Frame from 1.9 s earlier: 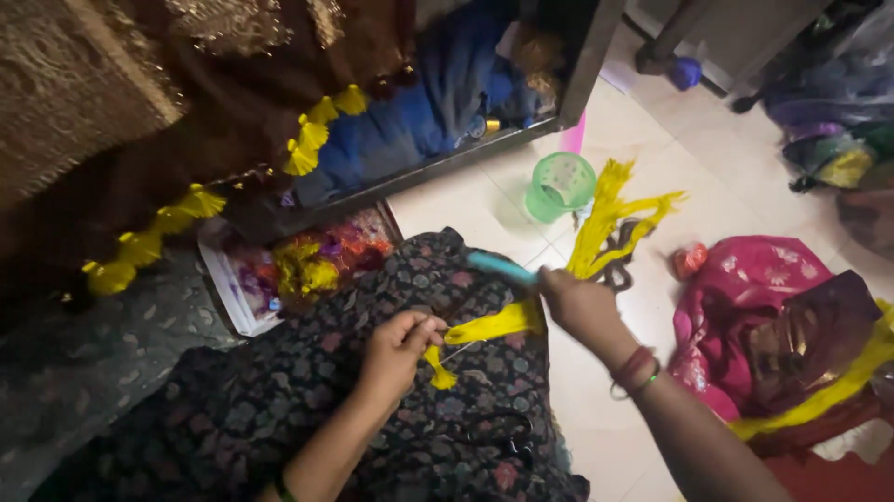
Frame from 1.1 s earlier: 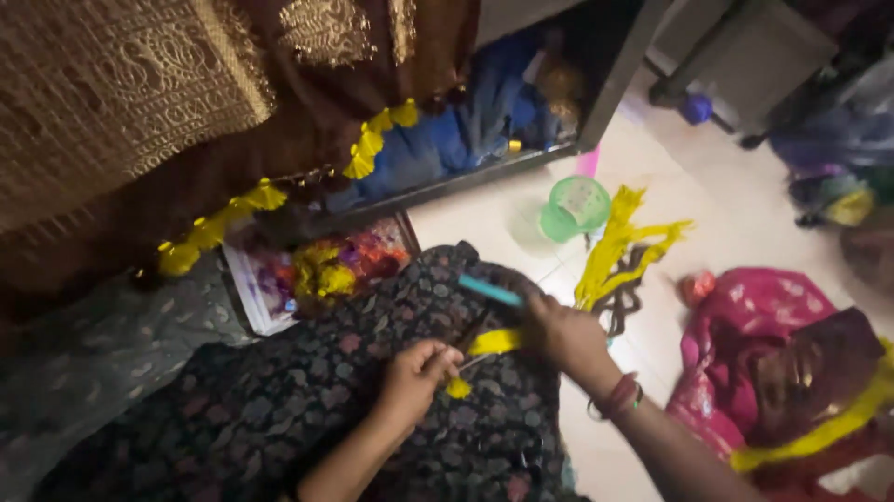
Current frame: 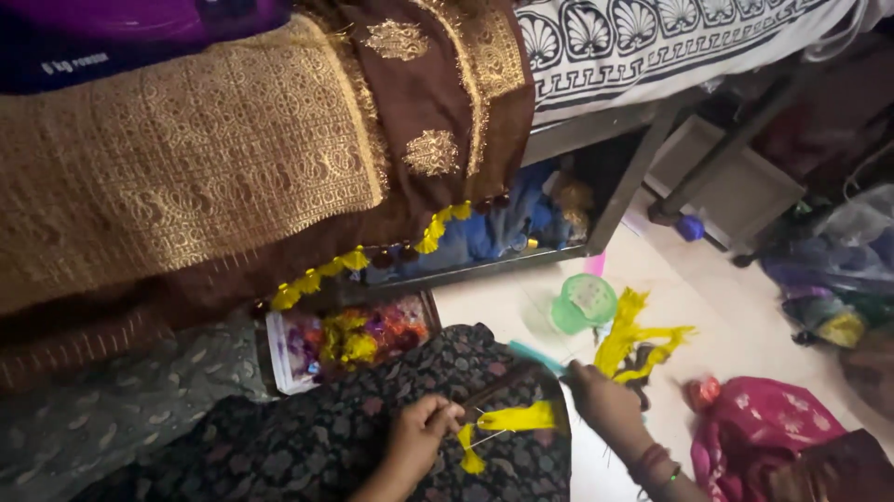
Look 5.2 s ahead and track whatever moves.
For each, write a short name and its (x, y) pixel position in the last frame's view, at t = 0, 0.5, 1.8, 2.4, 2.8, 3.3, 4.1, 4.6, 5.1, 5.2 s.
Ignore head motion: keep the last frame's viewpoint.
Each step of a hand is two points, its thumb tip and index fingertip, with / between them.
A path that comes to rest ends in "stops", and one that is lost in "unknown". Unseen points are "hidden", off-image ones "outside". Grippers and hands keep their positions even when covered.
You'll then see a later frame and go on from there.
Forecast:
teal plastic comb: (548, 364) (583, 341) outside stops
brown thread bundle: (492, 388) (456, 386) (382, 354) (303, 359) (296, 370) (302, 381) (256, 397) (239, 397) (254, 320) (247, 326)
left hand: (452, 405)/(458, 409) (412, 388)/(421, 390) (282, 361)/(265, 338) (253, 337)/(264, 338) (252, 354)/(268, 355) (263, 348)/(272, 358) (257, 332)/(284, 341) (259, 320)/(279, 323) (248, 312)/(279, 300) (248, 317)/(281, 304)
right hand: (563, 386)/(571, 374) (599, 388)/(595, 370) (420, 307)/(414, 298) (321, 333)/(306, 324) (324, 336)/(312, 331) (324, 336)/(315, 338) (291, 357)/(299, 342) (260, 335)/(244, 328) (287, 260)/(301, 258) (295, 208)/(311, 205)

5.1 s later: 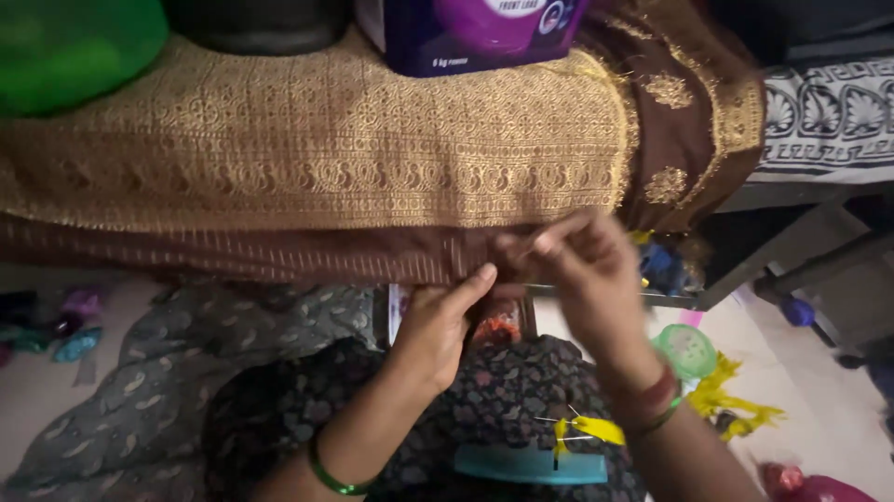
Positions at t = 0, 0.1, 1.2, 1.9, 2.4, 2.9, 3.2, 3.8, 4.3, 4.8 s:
teal plastic comb: (531, 464) (531, 464) (531, 464) (531, 464) (529, 468) (533, 360) (556, 332) (548, 321) (459, 479) (447, 472)
brown thread bundle: (492, 276) (493, 279) (472, 357) (480, 335) (457, 316) (458, 305) (451, 306) (449, 307) (465, 320) (470, 331)
left hand: (483, 270)/(501, 266) (480, 273)/(499, 271) (473, 314)/(482, 310) (468, 290)/(470, 293) (481, 283)/(447, 319) (470, 274)/(475, 287) (465, 272)/(474, 283) (462, 280)/(467, 293) (471, 291)/(477, 303) (475, 322)/(475, 320)
right hand: (544, 236)/(552, 238) (585, 199)/(597, 199) (507, 444)/(499, 441) (487, 293)/(480, 304) (522, 501)/(502, 482) (543, 390)/(501, 352) (537, 341)/(501, 321) (528, 339)/(501, 325) (488, 475)/(453, 450) (481, 290)/(468, 297)

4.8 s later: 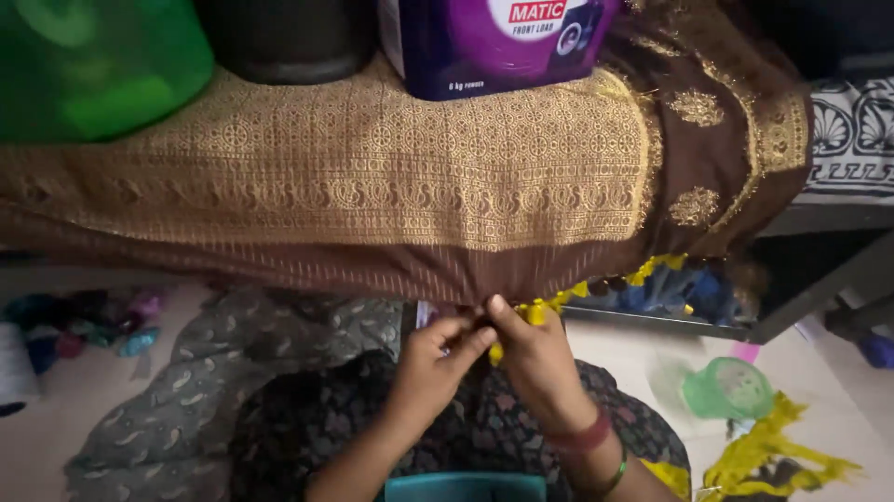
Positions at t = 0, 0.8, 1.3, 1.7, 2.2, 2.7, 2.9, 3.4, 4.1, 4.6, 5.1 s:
brown thread bundle: (485, 342) (488, 349) (489, 347) (487, 318) (477, 344) (485, 341) (483, 344) (471, 328) (446, 311) (448, 326) (445, 361)
thin gold thread: (626, 92) (625, 98) (529, 248) (527, 334) (463, 363) (470, 337) (469, 340) (485, 336) (460, 284) (466, 304) (483, 315)
left hand: (489, 333)/(490, 330) (492, 313)/(498, 315) (494, 309)/(501, 310) (473, 300)/(485, 305) (491, 313)/(502, 319) (485, 304)/(499, 311) (481, 303)/(497, 311) (483, 309)/(473, 321) (462, 307)/(463, 297) (467, 319)/(465, 316) (463, 318)/(466, 316)
right hand: (497, 300)/(484, 307) (637, 183)/(655, 174) (556, 306)/(542, 292) (674, 416)/(667, 407) (498, 386)/(478, 337) (509, 398)/(522, 353) (506, 406)/(518, 358) (517, 363)/(503, 343) (453, 292)/(447, 281) (462, 304)/(448, 264) (525, 345)/(501, 326)

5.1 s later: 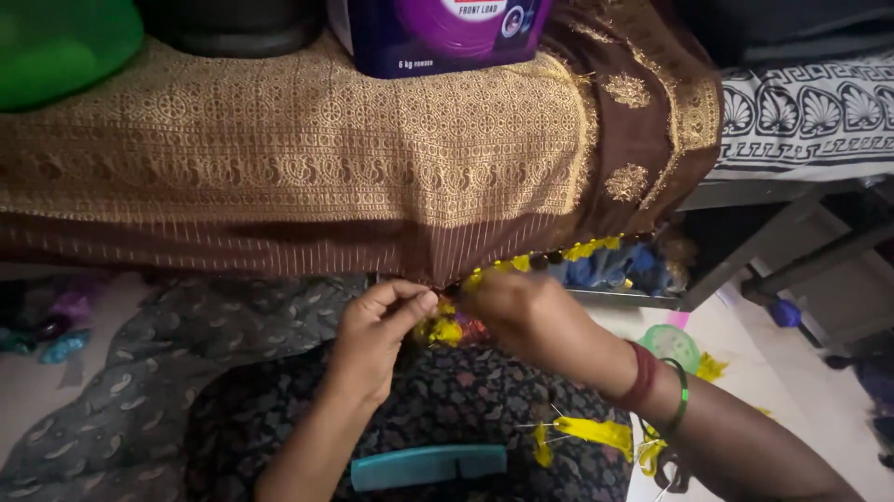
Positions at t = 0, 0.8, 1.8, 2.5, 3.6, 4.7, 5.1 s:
brown thread bundle: (412, 342) (421, 311) (419, 304) (440, 306) (444, 317) (446, 305) (453, 331)
thin gold thread: (447, 297) (433, 290) (433, 279) (448, 299) (439, 290) (446, 293) (434, 292)
right hand: (487, 321)/(465, 303) (441, 289)/(432, 267) (441, 271)/(427, 246) (457, 289)/(454, 294) (451, 287)/(452, 291) (480, 313)/(460, 294) (462, 318)/(438, 285)

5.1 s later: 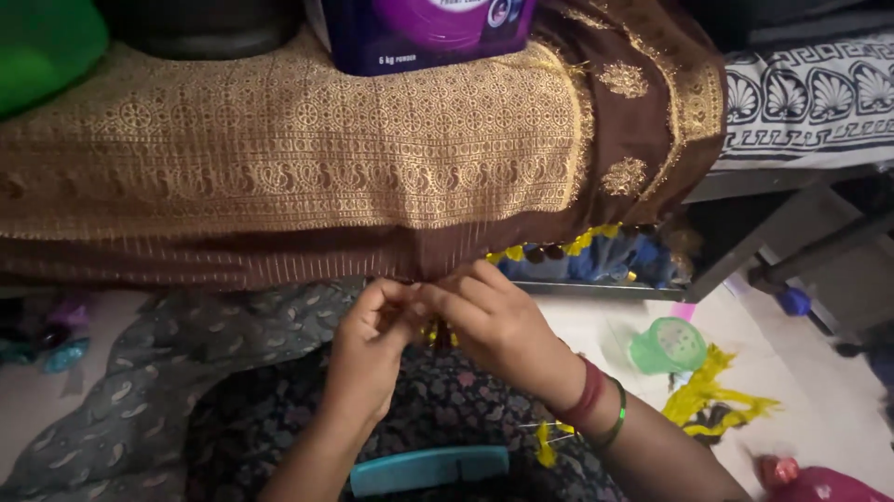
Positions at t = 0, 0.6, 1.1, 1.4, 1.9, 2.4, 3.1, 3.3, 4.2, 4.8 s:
brown thread bundle: (441, 332) (434, 310) (434, 307) (433, 314) (433, 302) (442, 328) (429, 341) (426, 330) (442, 317) (439, 326)
thin gold thread: (420, 291) (435, 307) (434, 299) (434, 296) (433, 287) (445, 275) (422, 280) (417, 285) (435, 301) (435, 317)
left hand: (420, 305)/(418, 302) (425, 317)/(423, 313) (441, 336)/(437, 320) (421, 335)/(420, 321) (418, 290)/(412, 287) (418, 286)/(419, 289) (412, 299)/(413, 296) (410, 300)/(407, 293) (410, 285)/(411, 286) (425, 322)/(425, 320)
right hand: (449, 319)/(421, 286) (451, 301)/(451, 295) (447, 315)/(445, 314) (456, 305)/(454, 296) (474, 304)/(449, 285) (475, 305)/(456, 284) (434, 302)/(425, 277) (441, 311)/(423, 277) (462, 290)/(474, 292) (465, 405)/(452, 380)

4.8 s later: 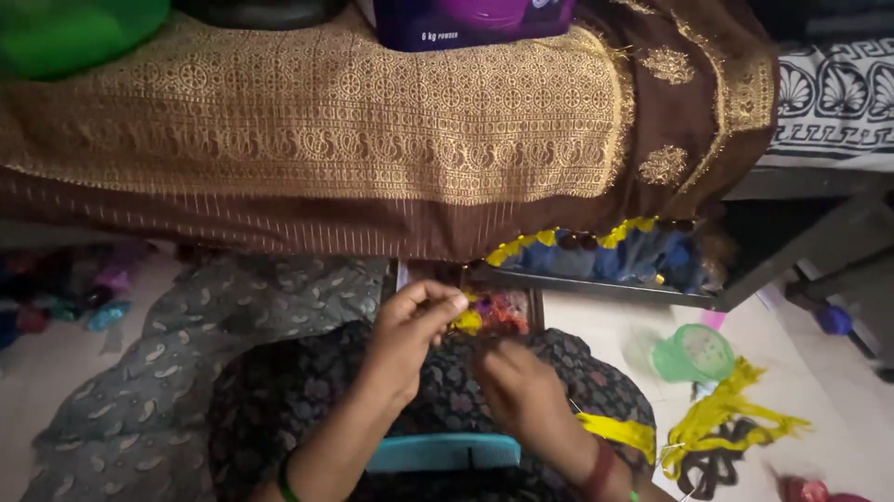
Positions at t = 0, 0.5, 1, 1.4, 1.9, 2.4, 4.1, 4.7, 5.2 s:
black-handled scissors: hidden hidden (586, 372) (562, 346) (564, 336) (601, 327) hidden hidden hidden
brown thread bundle: (471, 307) (462, 239) (448, 259) (457, 267) (461, 266) (463, 266) (502, 357) (500, 329) (502, 323)
thin gold thread: (468, 297) (457, 233) (441, 251) (450, 255) (456, 260) hidden hidden hidden hidden
left hand: (458, 301)/(457, 300) (443, 240)/(443, 242) (435, 252)/(431, 255) (436, 263)/(432, 266) (443, 268)/(440, 274) (461, 244)/(459, 241) (497, 357)/(509, 369) (471, 301)/(485, 310) (502, 334)/(502, 317)

